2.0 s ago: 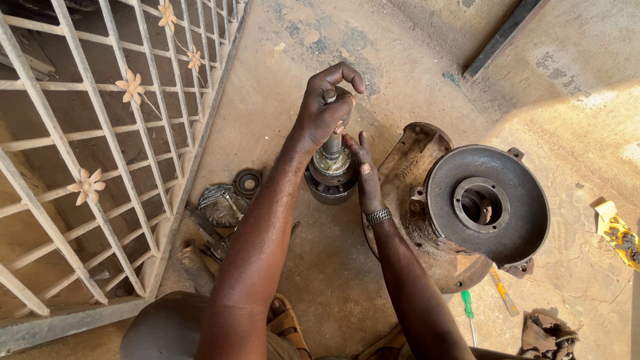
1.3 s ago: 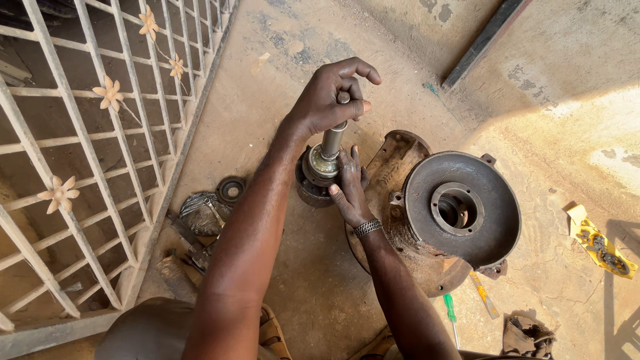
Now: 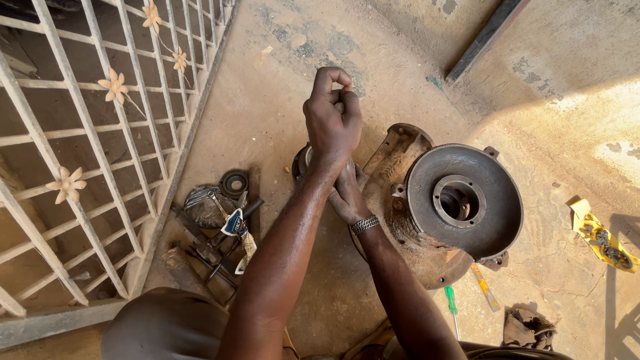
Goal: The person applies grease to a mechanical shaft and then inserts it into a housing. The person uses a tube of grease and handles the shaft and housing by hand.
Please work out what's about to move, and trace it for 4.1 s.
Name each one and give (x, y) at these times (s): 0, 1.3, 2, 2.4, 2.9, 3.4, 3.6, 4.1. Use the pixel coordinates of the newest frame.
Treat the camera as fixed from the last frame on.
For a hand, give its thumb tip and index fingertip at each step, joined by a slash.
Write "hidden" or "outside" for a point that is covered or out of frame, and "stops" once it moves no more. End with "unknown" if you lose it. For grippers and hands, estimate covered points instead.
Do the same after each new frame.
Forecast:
left hand: (345, 87)/(346, 80) (328, 84)/(340, 79) (329, 77)/(334, 78) stops
right hand: (325, 187)/(335, 151) (298, 183)/(319, 146) (311, 173)/(332, 135) (356, 179)/(339, 147) (363, 157)/(358, 126) (302, 202)/(322, 147) (318, 203)/(338, 161) (319, 193)/(340, 155)

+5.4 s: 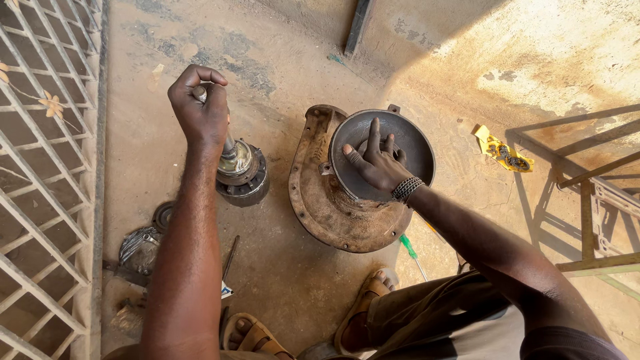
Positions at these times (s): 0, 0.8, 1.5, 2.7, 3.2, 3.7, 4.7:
metal rotor shaft with bearings: (235, 163) (235, 162) (236, 162) hidden hidden hidden (206, 165)
crumpled brown rag: (465, 262) (465, 262) (465, 262) (465, 264) (494, 261) (489, 173) (454, 202)
right hand: (344, 151)/(369, 128) (359, 157)/(365, 109) (453, 114)/(408, 99) (454, 275)/(468, 267) (497, 258)/(496, 261) (496, 192)/(510, 173) (476, 160)/(490, 128)

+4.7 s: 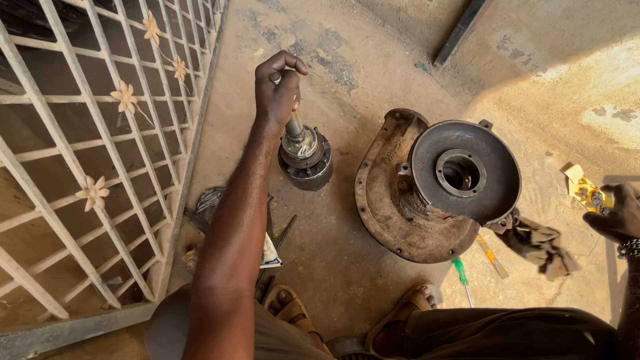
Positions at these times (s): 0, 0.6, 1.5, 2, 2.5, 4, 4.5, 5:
metal rotor shaft with bearings: (300, 148) (322, 146) (320, 145) (317, 147) (323, 148) (317, 145) stops
crumpled brown rag: (535, 245) (522, 231) stops
left hand: (291, 76)/(300, 75) (321, 75)/(329, 76) (325, 77)/(332, 76) (320, 117)/(312, 65) (331, 122)/(324, 96) (316, 114)/(309, 84) stops
right hand: (576, 205)/(603, 174) (591, 279)/(489, 264) (530, 293)/(529, 218) (474, 238)/(470, 184) (464, 236)/(457, 189) (451, 242)/(445, 202) (449, 242)/(442, 201) (448, 244)/(439, 204)

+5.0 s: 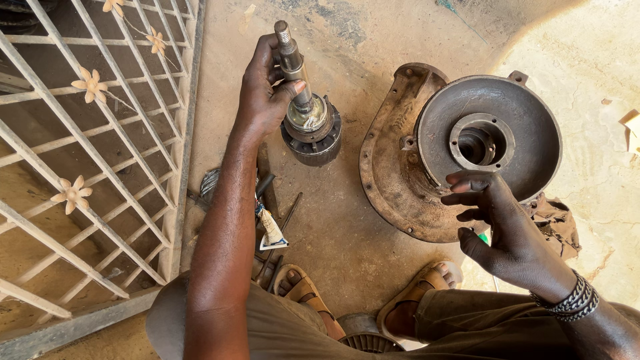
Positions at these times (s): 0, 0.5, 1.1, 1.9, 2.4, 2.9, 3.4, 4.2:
left hand: (303, 82)/(290, 43) (304, 87)/(300, 46) (304, 87)/(292, 45) (302, 86)/(285, 42) (301, 88)/(287, 43) (302, 88)/(290, 45) (303, 89)/(301, 52) (304, 89)/(298, 56)
right hand: (463, 232)/(452, 186) (459, 232)/(451, 188) (458, 235)/(449, 189) (453, 235)/(446, 187) (453, 236)/(445, 188) (451, 236)/(446, 189) (447, 236)/(444, 191) (431, 274)/(423, 239)

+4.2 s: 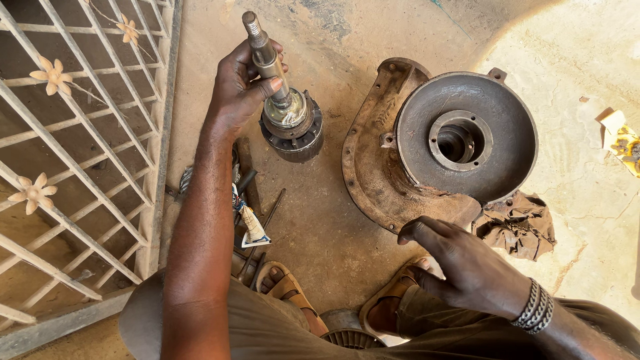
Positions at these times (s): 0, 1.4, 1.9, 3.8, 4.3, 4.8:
metal rotor shaft with bearings: (287, 113) (245, 145) (243, 150) outside outside hidden
left hand: (283, 84)/(276, 49) (178, 109)/(172, 99) (185, 128)/(181, 119) (365, 154)/(362, 182) (380, 110)/(382, 116) outside
right hand: (410, 273)/(403, 238) (304, 165)/(305, 163) (301, 141)/(284, 135) unknown

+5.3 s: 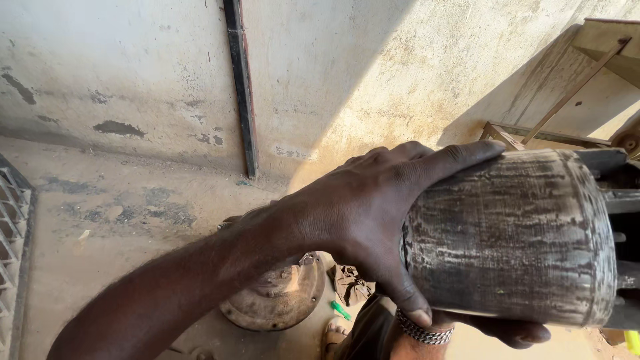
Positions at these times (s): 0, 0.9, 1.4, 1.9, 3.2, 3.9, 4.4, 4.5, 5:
metal rotor shaft with bearings: (480, 235) (311, 159) (303, 172) (297, 180) (300, 187) (296, 188) (297, 195) (296, 195) (295, 203)
left hand: (416, 331)/(482, 153) (261, 169)/(265, 127) (250, 178)/(261, 147) (245, 185)/(257, 156) (255, 196)/(264, 166) (258, 187)/(269, 165) (255, 186)/(273, 171) (256, 184)/(274, 171) (248, 190)/(268, 176)
right hand: (478, 281)/(495, 224) (337, 205)/(366, 150) (323, 218)/(325, 176) (315, 223)/(316, 184) (316, 228)/(322, 187) (320, 225)/(337, 180) (320, 232)/(341, 184) (320, 232)/(339, 183) (321, 242)/(327, 197)

